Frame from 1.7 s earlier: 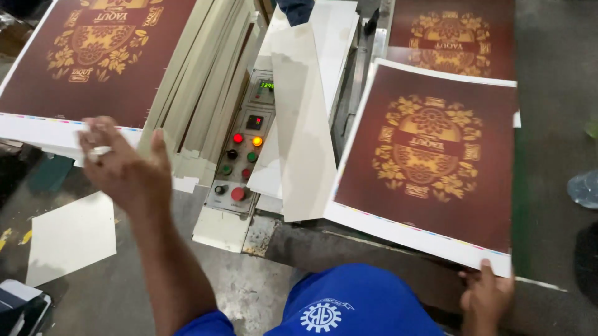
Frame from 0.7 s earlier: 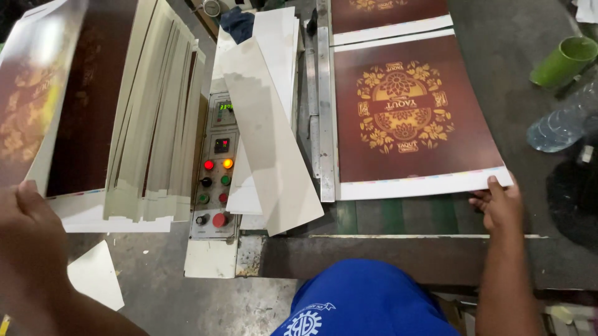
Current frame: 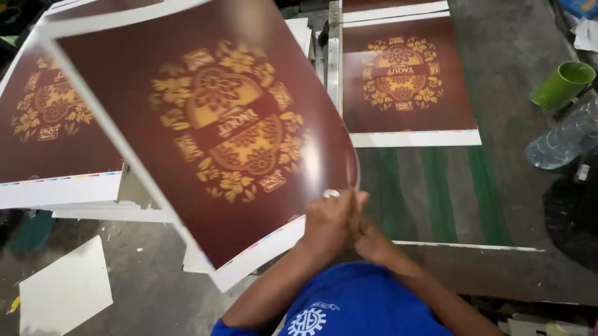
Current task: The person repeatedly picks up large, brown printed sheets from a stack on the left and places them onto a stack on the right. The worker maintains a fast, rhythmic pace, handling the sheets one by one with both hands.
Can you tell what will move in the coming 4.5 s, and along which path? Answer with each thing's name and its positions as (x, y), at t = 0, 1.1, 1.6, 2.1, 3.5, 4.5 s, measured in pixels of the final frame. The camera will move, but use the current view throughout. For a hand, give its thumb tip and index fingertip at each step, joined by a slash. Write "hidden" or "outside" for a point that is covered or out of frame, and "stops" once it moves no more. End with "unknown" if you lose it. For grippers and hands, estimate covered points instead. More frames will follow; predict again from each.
brown sheet with gold print: (229, 123) (413, 159) (410, 116) (355, 40) stops
brown sheet with gold print: (49, 98) (77, 92) (88, 101) (177, 118) (406, 144) (358, 30)
brown sheet with gold print: hidden hidden hidden hidden (73, 117) (231, 111)
left hand: (361, 200)/(350, 198) (106, 214)/(98, 231) (90, 221)/(89, 237) (293, 193)/(286, 202) (147, 227)/(122, 209) (358, 223)/(347, 197)
right hand: (344, 230)/(336, 222) (478, 263)/(484, 256) (462, 203)/(461, 200) (356, 222)/(352, 203) (462, 231)/(465, 224) (331, 229)/(334, 210)

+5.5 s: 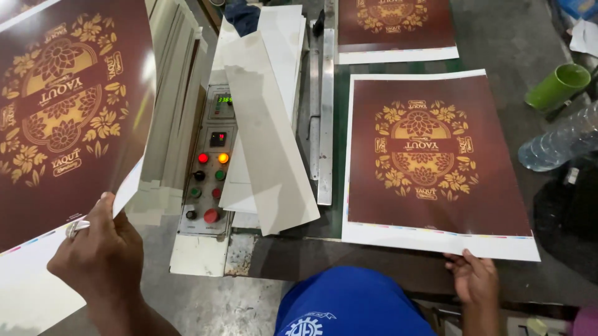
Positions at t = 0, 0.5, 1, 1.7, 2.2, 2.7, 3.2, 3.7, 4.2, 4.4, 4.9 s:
brown sheet with gold print: (422, 147) (404, 103) (412, 11) (412, 11) (412, 11) (412, 11) hidden hidden hidden hidden hidden
brown sheet with gold print: (60, 95) (58, 91) (124, 96) (424, 147) (429, 137) (419, 35) stops
brown sheet with gold print: hidden hidden (40, 49) (40, 49) (40, 49) (145, 77) (228, 99) (382, 128) (412, 144) (407, 127) (403, 90)
brown sheet with gold print: hidden hidden hidden hidden hidden (67, 49) (67, 49) (67, 49) (67, 49) (70, 51) (107, 82)
left hand: (112, 206)/(108, 201) (112, 219)/(112, 207) (245, 204)/(240, 194) (111, 196)/(66, 188) (74, 196)/(55, 208) unknown
right hand: (466, 251)/(465, 243) (440, 183)/(438, 177) (367, 191)/(363, 176) (468, 245)/(471, 238) (462, 229)/(464, 222) (441, 188)/(440, 183) (331, 222)/(327, 207) (448, 230)/(451, 224) (470, 243)/(476, 235) (464, 215)/(467, 207) (428, 202)/(432, 192)

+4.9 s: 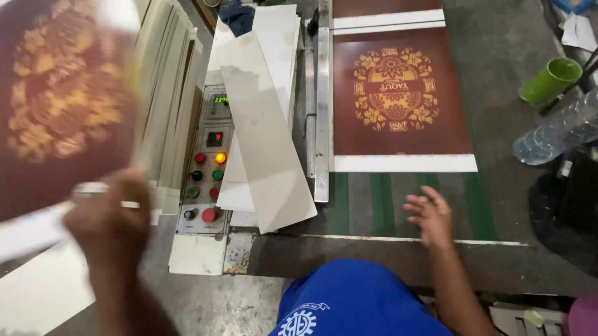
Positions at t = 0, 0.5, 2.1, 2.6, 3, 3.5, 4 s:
brown sheet with gold print: (61, 89) (242, 119) outside stops
brown sheet with gold print: hidden (23, 58) outside (184, 92) (357, 106) (410, 154) (396, 105)
brown sheet with gold print: hidden hidden outside outside outside outside (11, 65)
left hand: (132, 175)/(134, 191) (360, 209)/(343, 193) (30, 162)/(22, 164) (354, 191)/(344, 197) (172, 183)/(152, 163) (88, 189)/(42, 191) (43, 198)/(35, 187)
right hand: (422, 198)/(426, 188) (349, 212)/(343, 204) (441, 205)/(452, 196) (322, 229)/(320, 203) (433, 215)/(438, 204) (474, 251)/(480, 244) (452, 187)/(450, 185)

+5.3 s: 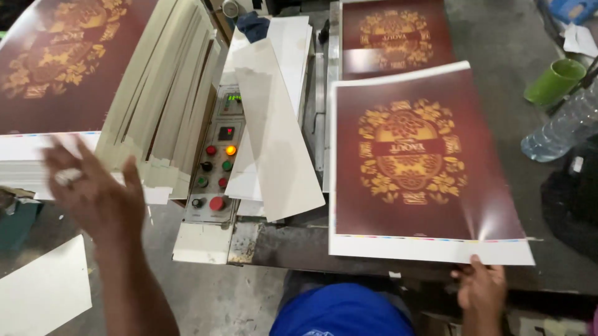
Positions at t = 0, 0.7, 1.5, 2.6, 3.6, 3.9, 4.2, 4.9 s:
brown sheet with gold print: (409, 149) (402, 134) (333, 134) (333, 134) hidden hidden hidden hidden
brown sheet with gold print: (64, 41) (40, 58) (276, 114) (403, 140) (381, 86) (370, 60) stops
brown sheet with gold print: hidden hidden (28, 58) (43, 59) (329, 161) (379, 179) (382, 191) (341, 91)
brown sheet with gold print: hidden hidden hidden hidden (35, 74) (35, 74) (50, 66) (90, 115)
left hand: (128, 159)/(76, 144) (77, 148)/(71, 166) (349, 262)/(333, 241) (78, 145)/(69, 148) (193, 195)/(183, 173) (86, 168)/(33, 153) (64, 150)/(57, 167) (195, 198)/(195, 197)
right hand: (474, 256)/(479, 250) (472, 209)/(476, 202) (355, 238)/(344, 221) (473, 227)/(471, 221) (437, 260)/(442, 252) (491, 281)/(497, 273) (497, 286)/(504, 275) (473, 245)/(490, 238)

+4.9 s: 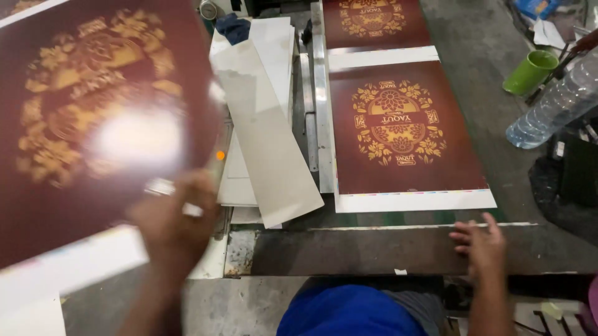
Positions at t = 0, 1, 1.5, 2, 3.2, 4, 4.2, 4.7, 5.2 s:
brown sheet with gold print: (98, 98) (361, 156) (417, 168) (402, 131) (375, 30) (375, 30) (375, 30) (375, 30) hidden
brown sheet with gold print: hidden (6, 56) (24, 49) (112, 90) (386, 156) (410, 157) (404, 126) (358, 21) (358, 21)
brown sheet with gold print: hidden hidden (54, 90) (54, 90) (54, 90) (11, 54) outside (95, 69) (320, 109)
left hand: (207, 187)/(207, 185) (85, 151)/(35, 151) (31, 152)/(26, 160) (223, 183)/(218, 194) (75, 173)/(10, 168) unknown

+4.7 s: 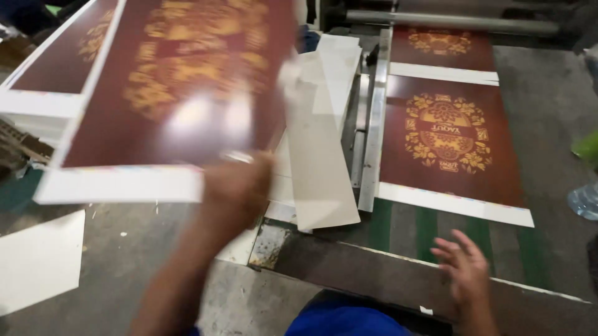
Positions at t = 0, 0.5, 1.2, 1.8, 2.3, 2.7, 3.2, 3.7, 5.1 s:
brown sheet with gold print: (194, 54) (373, 125) (454, 193) (441, 68) (441, 68) (441, 68) (441, 68) (441, 68) hidden
brown sheet with gold print: (82, 42) (82, 42) (137, 44) (154, 53) (322, 105) (422, 168) (458, 206) (443, 162) (429, 82)
brown sheet with gold print: hidden hidden hidden (130, 21) (130, 21) (130, 21) (130, 21) (125, 25) (441, 192)
left hand: (267, 167)/(261, 173) (366, 225)/(360, 194) (136, 118)/(125, 137) (167, 137)/(162, 152) (414, 262)/(400, 241) (204, 146)/(177, 122) (127, 127)/(118, 137) (100, 114)/(97, 131) (152, 117)/(108, 108)
right hand: (453, 244)/(456, 232) (422, 246)/(425, 235) (534, 326)/(536, 321) (495, 262)/(502, 257) (380, 250)/(380, 239) (484, 294)/(484, 287) outside (506, 265)/(504, 258) (520, 317)/(529, 299)

